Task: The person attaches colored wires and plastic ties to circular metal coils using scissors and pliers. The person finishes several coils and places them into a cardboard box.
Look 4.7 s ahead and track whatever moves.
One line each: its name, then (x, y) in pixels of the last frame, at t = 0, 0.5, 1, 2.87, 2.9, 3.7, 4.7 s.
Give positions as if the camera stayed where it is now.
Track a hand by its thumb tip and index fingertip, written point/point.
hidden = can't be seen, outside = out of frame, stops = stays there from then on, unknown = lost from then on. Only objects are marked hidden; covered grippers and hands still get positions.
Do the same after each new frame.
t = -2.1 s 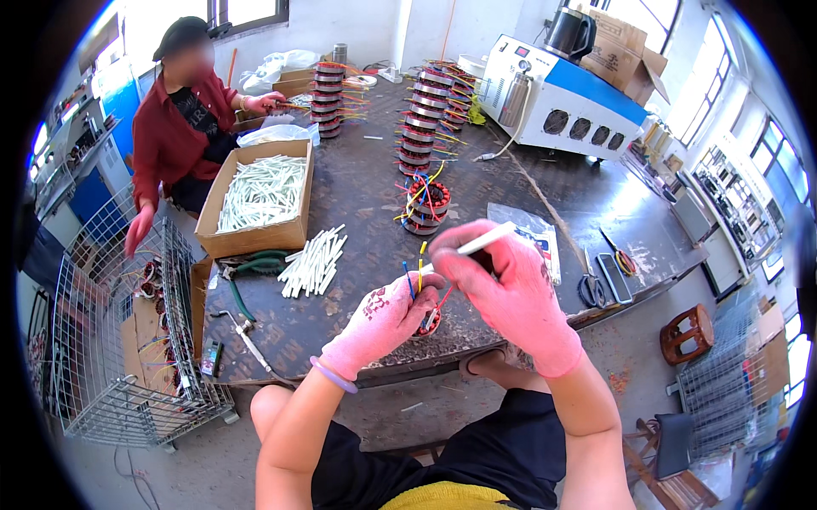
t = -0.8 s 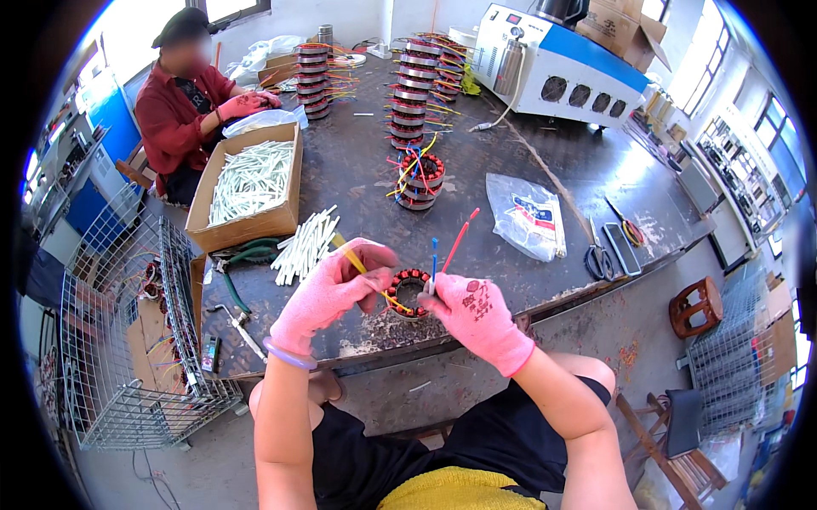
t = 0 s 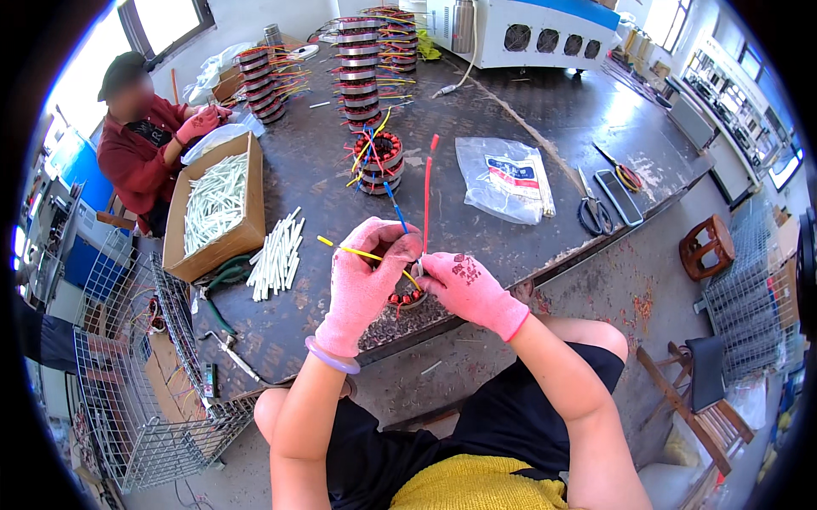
red-wound coil with yellow, blue and red wires: (406, 287) (407, 289) (409, 288) (363, 307) (364, 303) (407, 292) hidden
long white insulating sleeve: hidden hidden hidden hidden hidden (478, 230) (436, 218)
left hand: (410, 247)/(414, 235) (418, 255)/(421, 244) (415, 249)/(414, 223) (321, 286)/(322, 276) (322, 285)/(322, 274) (408, 282)/(411, 266) (421, 285)/(421, 268)
right hand: (420, 283)/(422, 274) (420, 287)/(423, 279) (427, 293)/(427, 281) (409, 382)/(410, 378) (410, 382)/(411, 377) (464, 245)/(453, 232) (414, 239)/(416, 221)

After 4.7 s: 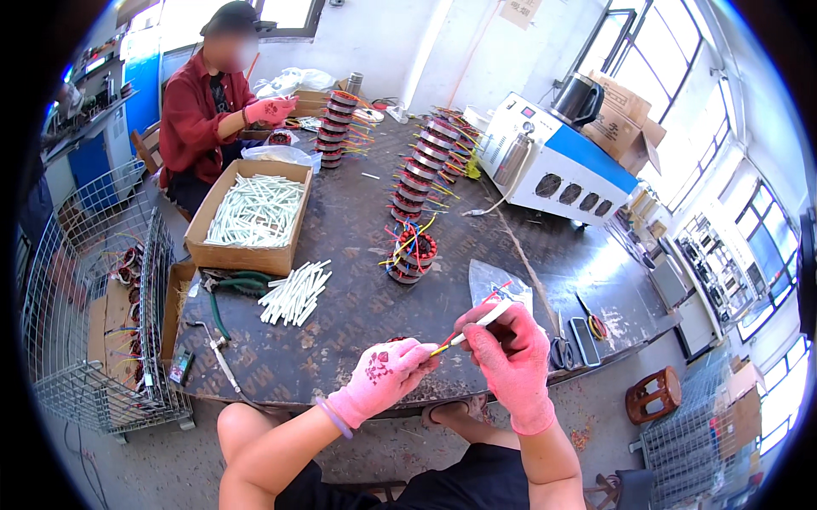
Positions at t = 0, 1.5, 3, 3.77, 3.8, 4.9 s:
red-wound coil with yellow, blue and red wires: hidden (406, 358) (381, 361) (394, 373) (394, 373) (403, 373)
long white insulating sleeve: (481, 323) (422, 366) (367, 345) hidden hidden hidden
left hand: (429, 366)/(435, 353) (413, 381)/(403, 340) (374, 354)/(371, 342) (405, 344)/(406, 348) (405, 344)/(407, 349) (414, 349)/(419, 349)
right hand: (466, 331)/(471, 320) (424, 389)/(434, 363) (392, 387)/(401, 347) (395, 371)/(403, 359) (394, 370)/(403, 360) (398, 382)/(406, 374)

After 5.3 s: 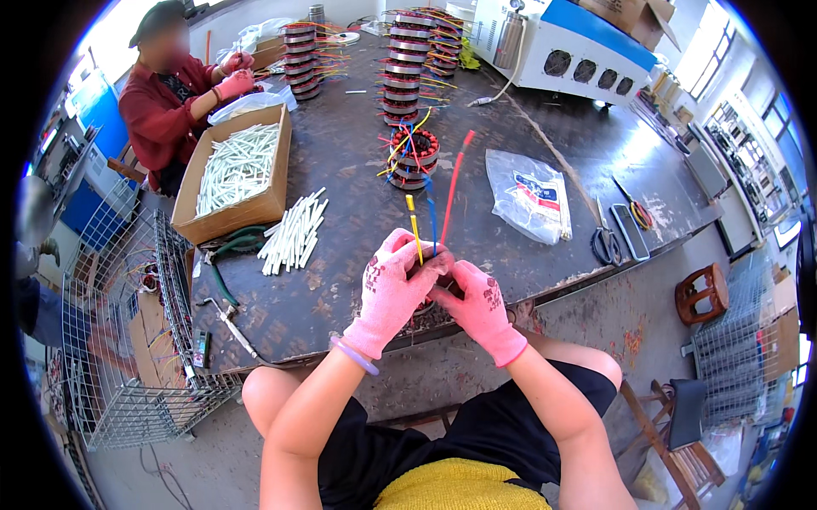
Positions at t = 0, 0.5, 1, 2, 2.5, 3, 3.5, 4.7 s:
red-wound coil with yellow, blue and red wires: (423, 296) (422, 296) (421, 297) (410, 286) stops
short white insulating sleeve: hidden hidden hidden hidden (296, 199) (391, 329) (412, 361) (404, 302)
left hand: (441, 265)/(436, 251) (438, 265)/(433, 259) (439, 260)/(447, 248) (324, 206)/(322, 193) (300, 196)/(303, 194) (373, 316)/(383, 308) (394, 316)/(414, 296) (410, 310)/(392, 271)
right hand: (431, 293)/(441, 278) (436, 295)/(438, 279) (433, 283)/(437, 275) (443, 339)/(437, 327) (436, 350)/(427, 337) (401, 349)/(394, 344) (412, 368)/(402, 367) (428, 308)/(438, 257)

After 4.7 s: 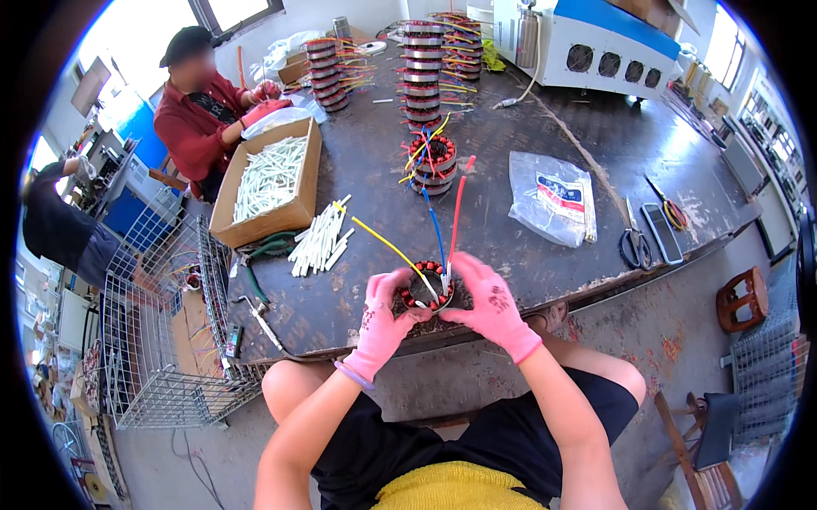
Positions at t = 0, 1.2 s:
short white insulating sleeve: (420, 305) (420, 286)
right hand: (443, 312)/(452, 262) (434, 320)/(429, 267)

